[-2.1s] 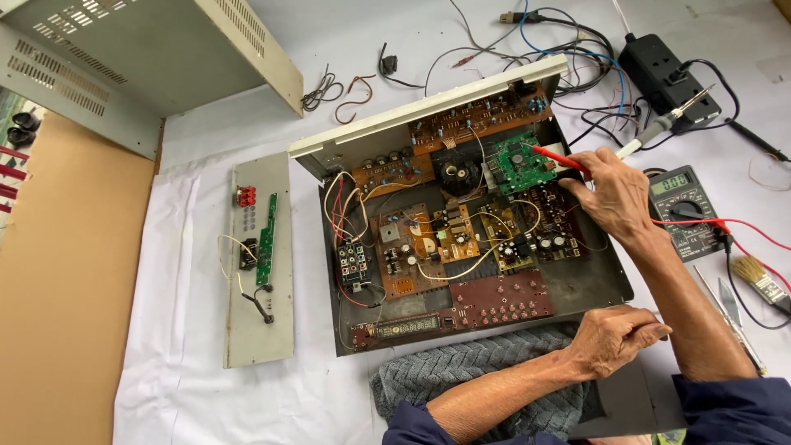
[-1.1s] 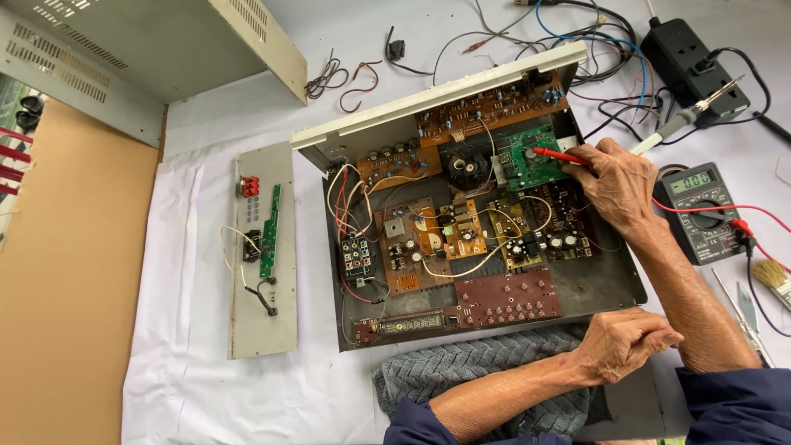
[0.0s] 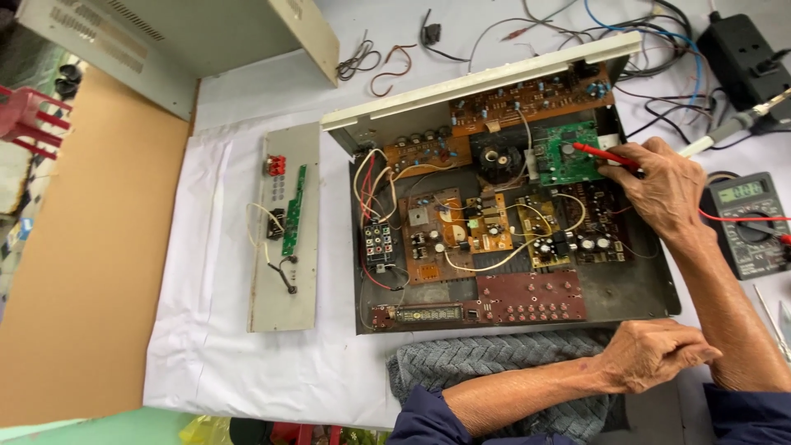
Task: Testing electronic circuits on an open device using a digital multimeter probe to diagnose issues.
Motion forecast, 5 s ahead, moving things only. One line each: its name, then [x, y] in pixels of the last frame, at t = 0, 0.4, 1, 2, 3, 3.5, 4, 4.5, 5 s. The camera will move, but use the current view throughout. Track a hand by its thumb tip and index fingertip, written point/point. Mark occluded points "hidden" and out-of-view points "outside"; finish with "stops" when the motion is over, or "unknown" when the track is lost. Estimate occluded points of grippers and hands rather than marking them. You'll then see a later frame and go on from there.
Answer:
red multimeter probe: [606, 155] [611, 169] [605, 199] [606, 208] [601, 205] [599, 204] [599, 203] [602, 206] [608, 206]
right hand: [604, 168]/[613, 149] [626, 179]/[619, 163] [619, 208]/[614, 195] [619, 222]/[616, 207] [618, 216]/[614, 202] [617, 216]/[613, 201] [617, 215]/[611, 200] [619, 219]/[617, 200] [631, 213]/[628, 202]

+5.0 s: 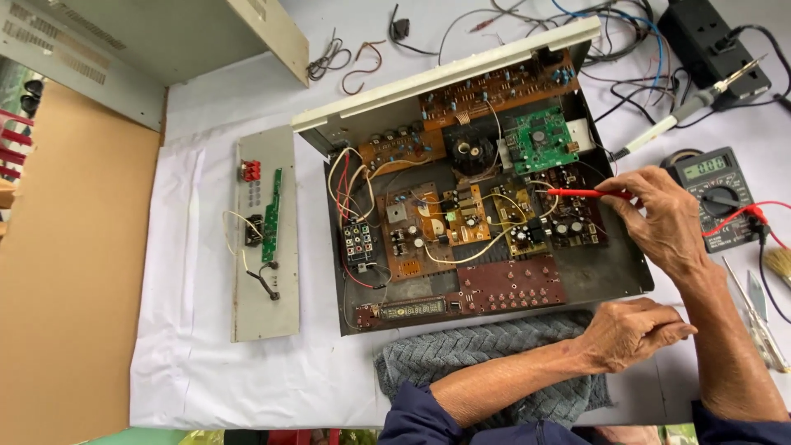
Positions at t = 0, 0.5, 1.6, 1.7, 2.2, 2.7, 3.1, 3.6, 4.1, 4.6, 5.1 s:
red multimeter probe: [582, 193] [577, 196] [582, 191] [582, 192] [574, 203] [572, 204] [575, 204] [580, 212] [582, 214] [584, 207] [601, 187]
right hand: [605, 198]/[601, 187] [599, 199]/[595, 192] [601, 196]/[599, 187] [600, 198]/[599, 188] [594, 204]/[589, 195] [590, 205]/[586, 195] [596, 207]/[591, 196] [602, 211]/[594, 200] [606, 213]/[596, 202] [606, 210]/[598, 198] [626, 194]/[615, 175]

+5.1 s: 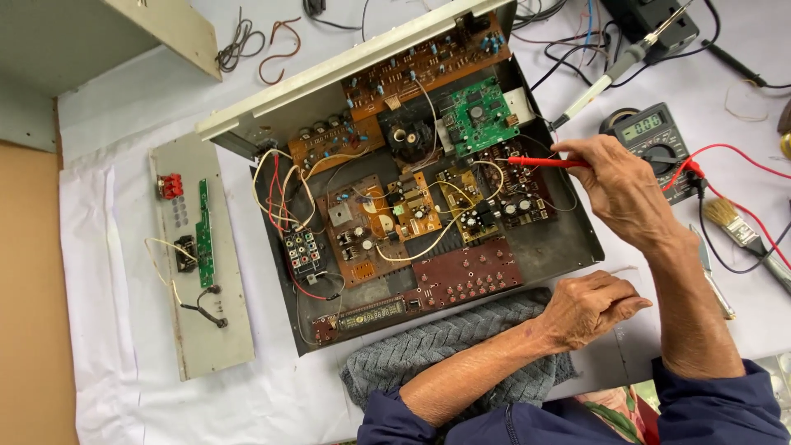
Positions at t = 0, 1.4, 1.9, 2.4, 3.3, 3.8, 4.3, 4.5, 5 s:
red multimeter probe: [545, 162] [570, 146] [571, 144] [556, 160] [561, 103] [540, 91] stops
right hand: [570, 167]/[557, 148] [588, 144]/[596, 138] [594, 137]/[601, 134] [580, 162]/[569, 146] [571, 110]/[575, 90] [556, 92]/[552, 82] [554, 91]/[550, 82] stops

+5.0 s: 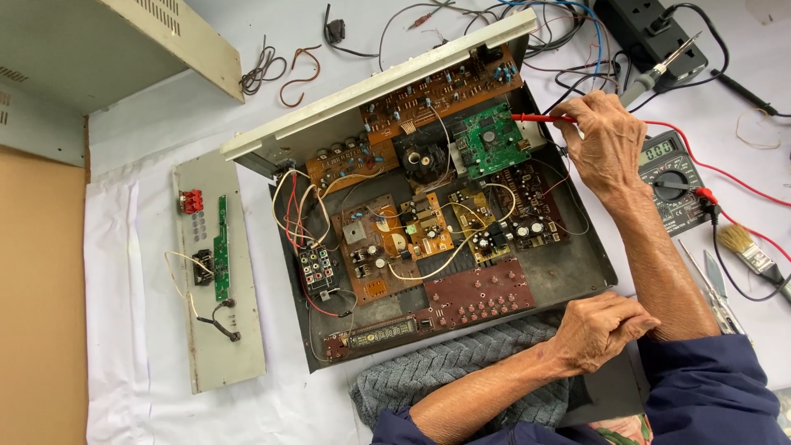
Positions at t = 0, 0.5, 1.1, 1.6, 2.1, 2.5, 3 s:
red multimeter probe: [545, 119] [547, 118] [547, 121] [547, 122] [544, 123] [534, 150] [532, 153]
right hand: [557, 117]/[555, 110] [559, 116]/[556, 109] [561, 118]/[555, 114] [561, 121]/[556, 116] [559, 121]/[554, 115] [546, 152]/[547, 147] [543, 156]/[543, 152]

